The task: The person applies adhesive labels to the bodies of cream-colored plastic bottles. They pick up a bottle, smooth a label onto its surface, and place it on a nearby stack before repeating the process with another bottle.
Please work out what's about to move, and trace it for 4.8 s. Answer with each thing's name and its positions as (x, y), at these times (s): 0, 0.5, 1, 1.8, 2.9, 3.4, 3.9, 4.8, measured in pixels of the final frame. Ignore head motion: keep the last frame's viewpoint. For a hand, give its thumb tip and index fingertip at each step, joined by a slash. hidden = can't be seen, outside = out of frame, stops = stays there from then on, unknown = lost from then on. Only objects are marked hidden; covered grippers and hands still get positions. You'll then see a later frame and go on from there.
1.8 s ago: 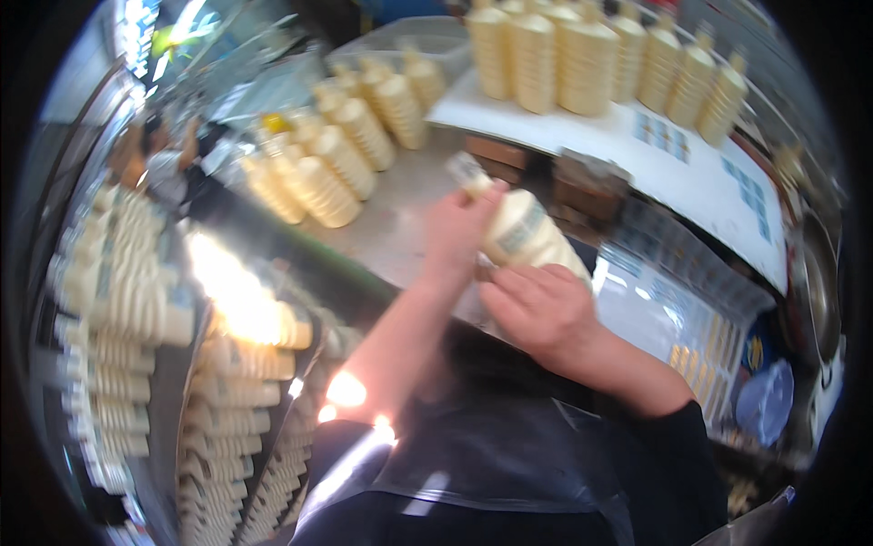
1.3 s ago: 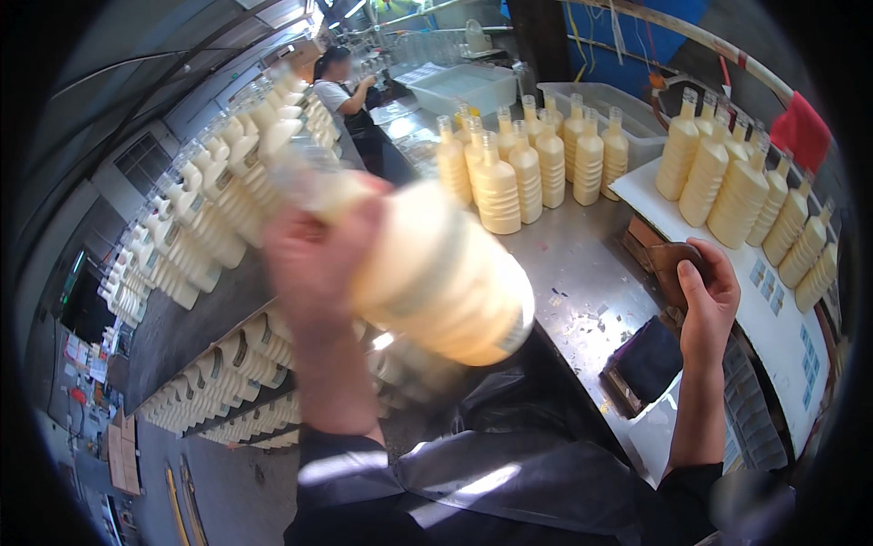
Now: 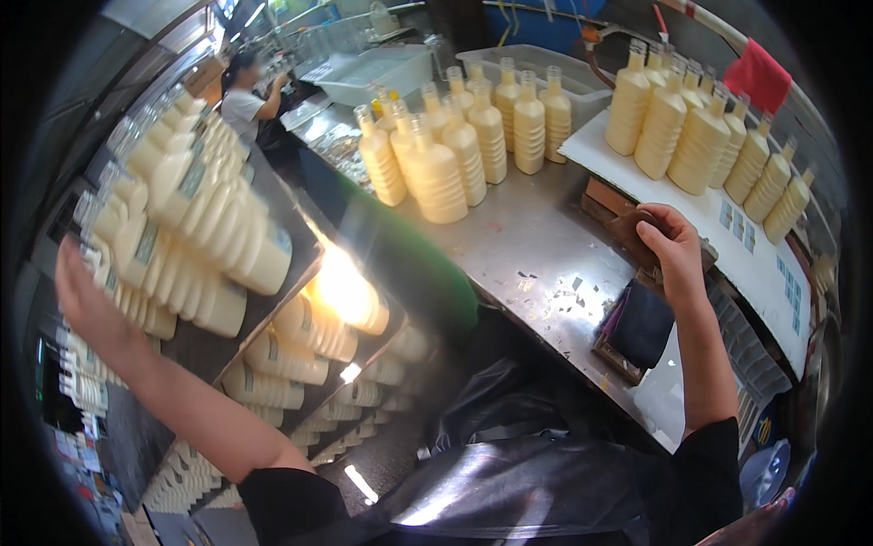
cream ribbed bottle: (435, 179) (435, 179) (426, 183) (657, 301) (638, 302) (644, 300) (645, 294) (654, 296)
flat brown scraper: (634, 235) (736, 304) (726, 318) (672, 365) hidden (818, 325) (784, 371) (697, 444)
left hand: (69, 250)/(70, 234) (475, 120)/(439, 85) (420, 142)/(398, 133) (687, 252)/(680, 221) (641, 310)/(635, 256) (640, 312)/(641, 258) (643, 304)/(636, 253) (653, 306)/(644, 255)
right hand: (642, 225)/(637, 208) (747, 293)/(743, 276) (736, 325)/(734, 298) (674, 313)/(688, 301) unknown

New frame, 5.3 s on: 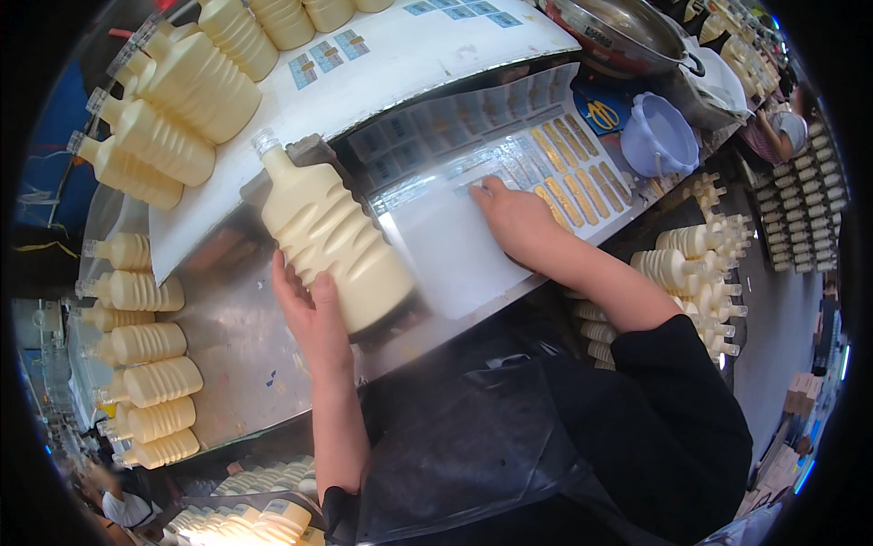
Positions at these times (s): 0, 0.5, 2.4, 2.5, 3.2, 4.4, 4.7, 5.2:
flat brown scraper: hidden hidden hidden hidden (407, 234) (381, 224) (444, 185) (494, 174)
blue patterned label strip: (473, 187) (482, 242) (317, 203) (321, 205) (308, 212) (296, 203) (355, 148) (401, 151)
left hand: (326, 273)/(279, 250) (399, 308)/(392, 290) (272, 216)/(292, 207) (269, 217)/(291, 207) (263, 221)/(286, 202) (382, 321)/(325, 271) (380, 317)/(336, 286) (380, 314)/(388, 280)
right hand: (499, 213)/(482, 190) (519, 263)/(501, 245) (370, 174)/(347, 169) (370, 170)/(349, 164) (331, 193)/(333, 178) (331, 181)/(326, 174) (386, 124)/(381, 118) (422, 126)/(420, 123)

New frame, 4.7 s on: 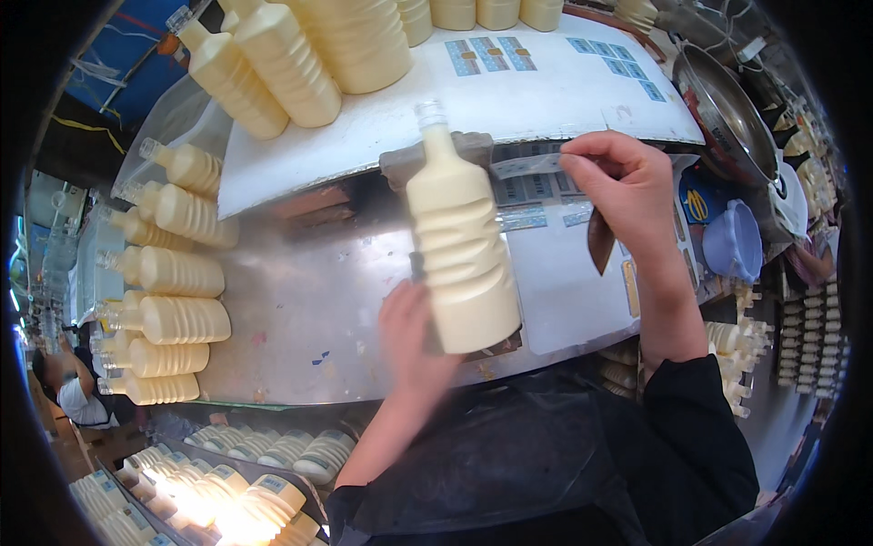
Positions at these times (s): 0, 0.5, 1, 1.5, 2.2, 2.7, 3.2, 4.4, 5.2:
flat brown scraper: (600, 238) (639, 244) (528, 261) (529, 260) (545, 248) (529, 263) (536, 259) (550, 258) (534, 295)
blue patterned label strip: (527, 165) (563, 186) (447, 200) (458, 196) (458, 201) (448, 204) (455, 202) (473, 197) (437, 203)
left hand: (469, 331)/(441, 289) (477, 330)/(504, 302) (482, 325)/(483, 282) (425, 186)/(418, 183) (412, 195)/(412, 184) (410, 201)/(408, 183) (406, 201)/(411, 182) (431, 216)/(418, 187) (427, 237)/(421, 195)
right hand: (567, 158)/(563, 150) (594, 173)/(591, 169) (482, 185)/(481, 179) (489, 185)/(486, 180) (502, 177)/(497, 171) (476, 189)/(480, 175) (487, 183)/(484, 172) (506, 179)/(491, 172) (498, 208)/(479, 186)

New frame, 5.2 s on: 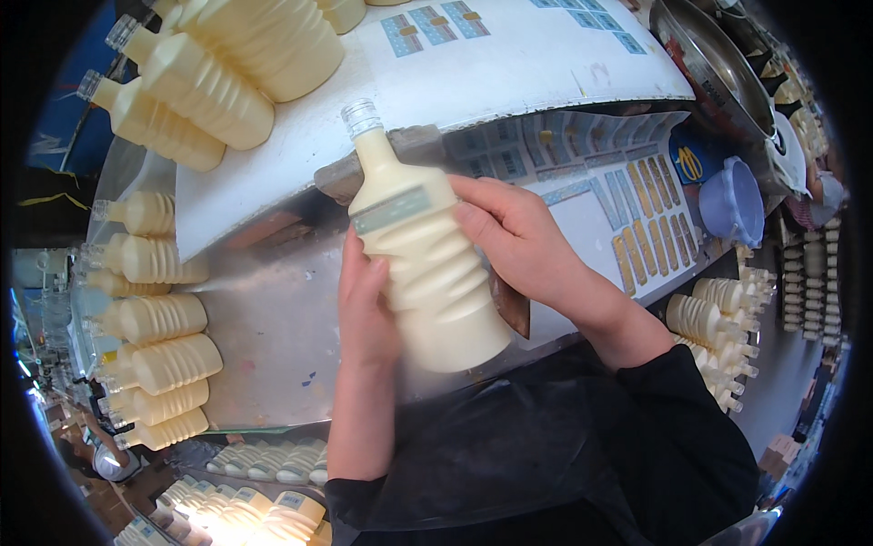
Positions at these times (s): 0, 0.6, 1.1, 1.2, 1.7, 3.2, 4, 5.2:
flat brown scraper: (511, 302) (507, 267) (505, 268) (505, 268) (525, 276) (541, 282) (536, 283) (517, 261)
blue patterned label strip: (391, 212) (402, 206) (405, 206) (404, 206) (399, 209) (431, 197) (428, 199) (398, 214)
left hand: (383, 256)/(375, 202) (357, 215)/(352, 195) (363, 211)/(353, 196) (363, 212)/(353, 196) (376, 232)/(338, 202) (459, 277)/(368, 224) (453, 278)/(365, 222) (342, 224)/(350, 203)
right hand: (459, 209)/(435, 184) (434, 184)/(425, 175) (432, 190)/(426, 176) (432, 188)/(426, 176) (476, 190)/(448, 173) (493, 210)/(466, 174) (491, 208)/(470, 173) (434, 179)/(422, 176)

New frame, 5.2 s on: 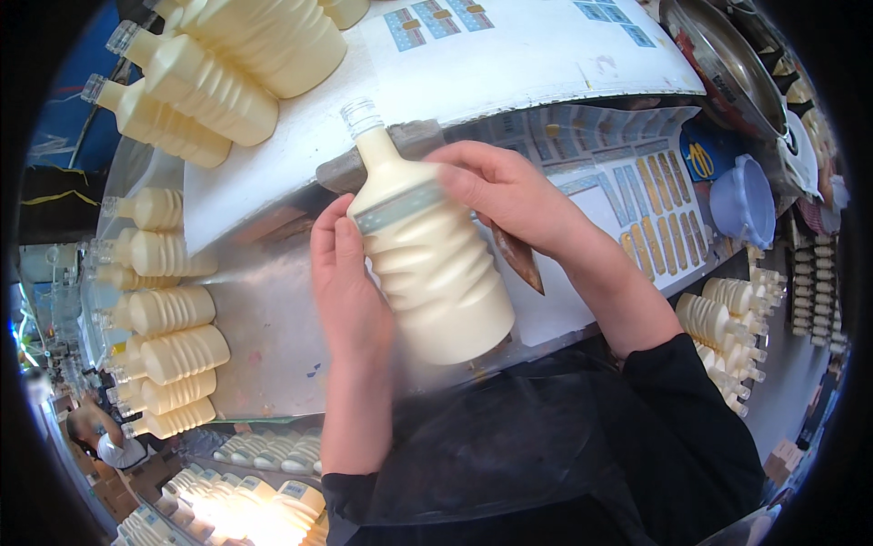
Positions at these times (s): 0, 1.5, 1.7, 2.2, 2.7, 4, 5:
flat brown scraper: (518, 258) (535, 281) (527, 305) (520, 269) (513, 266) (373, 142) (448, 142)
blue patterned label strip: (400, 209) (402, 209) (398, 209) (403, 209) (409, 207) (393, 206) (419, 199)
left hand: (343, 220)/(352, 198) (413, 269)/(341, 212) (426, 274)/(351, 213) (380, 252)/(332, 207) (358, 215)/(355, 197) (351, 207)/(364, 187) (372, 204)/(372, 187)
right hand: (434, 174)/(424, 171) (475, 197)/(446, 178) (481, 209)/(453, 177) (450, 182)/(443, 167) (438, 181)/(443, 169) (384, 134)/(382, 88) (449, 130)/(445, 86)

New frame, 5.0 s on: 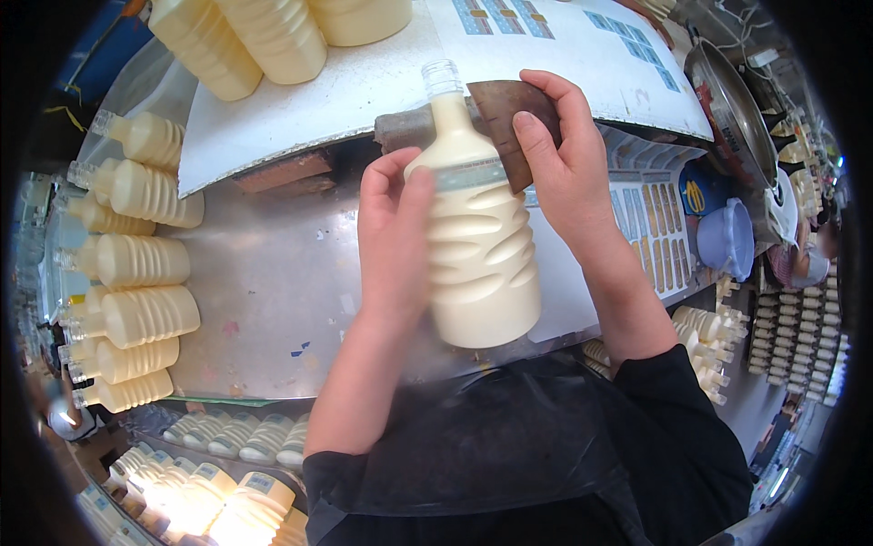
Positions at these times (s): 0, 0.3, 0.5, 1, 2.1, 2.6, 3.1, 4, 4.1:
flat brown scraper: (514, 127) (513, 128) (513, 129) (518, 125) (507, 124) (470, 121) (481, 121) (450, 114) (437, 110)
blue patterned label strip: (468, 176) (467, 177) (468, 176) (472, 175) (462, 177) (464, 176) (472, 176) (446, 178) (443, 178)
left hand: (422, 170)/(415, 155) (422, 174)/(416, 154) (420, 173)/(417, 153) (411, 172)/(421, 156) (398, 177)/(421, 157) (414, 176)/(431, 156) (427, 167)/(427, 160) (503, 232)/(436, 187) (505, 231)/(441, 186)
right hand: (521, 116)/(523, 76) (521, 117)/(520, 78) (521, 117)/(520, 78) (528, 109)/(534, 73) (519, 114)/(515, 77) (473, 125)/(472, 70) (496, 113)/(492, 76) (470, 111)/(467, 80) (457, 117)/(454, 85)

